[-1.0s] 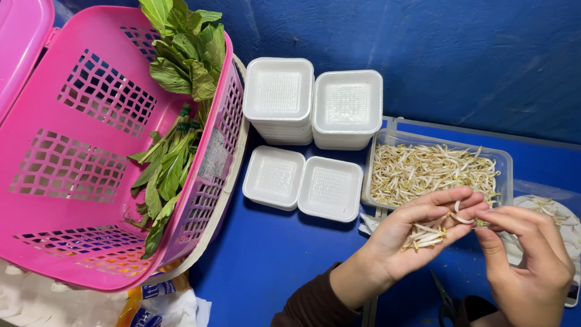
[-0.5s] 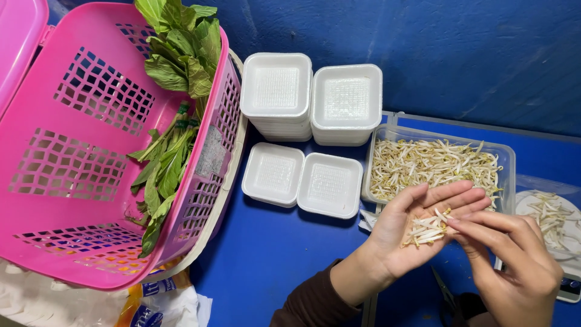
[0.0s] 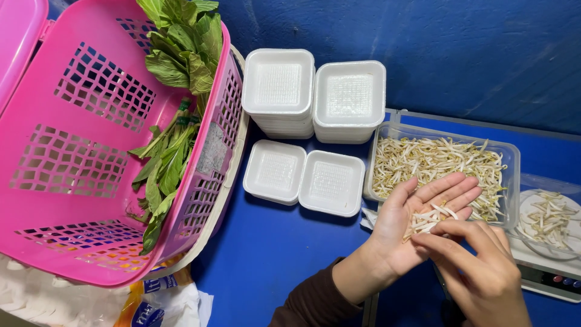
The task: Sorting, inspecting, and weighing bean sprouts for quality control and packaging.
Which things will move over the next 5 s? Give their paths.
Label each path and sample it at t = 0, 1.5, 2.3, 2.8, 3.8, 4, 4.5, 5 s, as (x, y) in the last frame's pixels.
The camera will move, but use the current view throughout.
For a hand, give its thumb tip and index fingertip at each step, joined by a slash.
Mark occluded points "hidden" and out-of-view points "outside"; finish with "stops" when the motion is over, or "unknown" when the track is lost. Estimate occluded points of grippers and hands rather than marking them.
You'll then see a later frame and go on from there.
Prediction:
handful of bean sprouts: (430, 220) (429, 225) (444, 224) (443, 224) (439, 216) (440, 218) (432, 214) (418, 203)
left hand: (419, 176)/(464, 178) (431, 185)/(466, 184) (450, 200)/(488, 202) (449, 199)/(488, 203) (444, 193)/(476, 189) (446, 191)/(479, 189) (438, 187)/(471, 180) (409, 172)/(445, 167)
right hand: (427, 245)/(418, 236) (435, 237)/(435, 230) (516, 191)/(518, 198) (510, 193)/(520, 184) (496, 255)/(487, 240) (485, 237)/(505, 229) (464, 230)/(458, 206) (450, 229)/(457, 230)

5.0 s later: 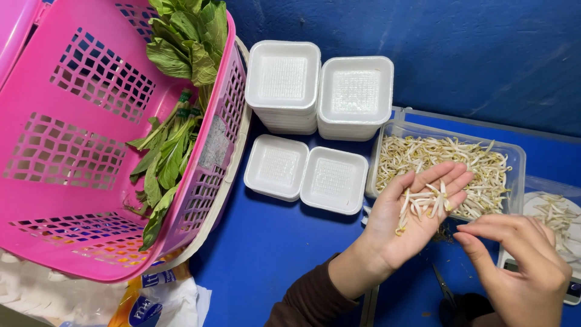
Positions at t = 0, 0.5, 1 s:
handful of bean sprouts: (424, 202) (415, 203) (412, 203)
left hand: (417, 170)/(454, 165) (401, 176)/(429, 161) (398, 175)/(431, 161)
right hand: (458, 229)/(465, 230) (435, 226)/(444, 218) (433, 221)/(430, 211)

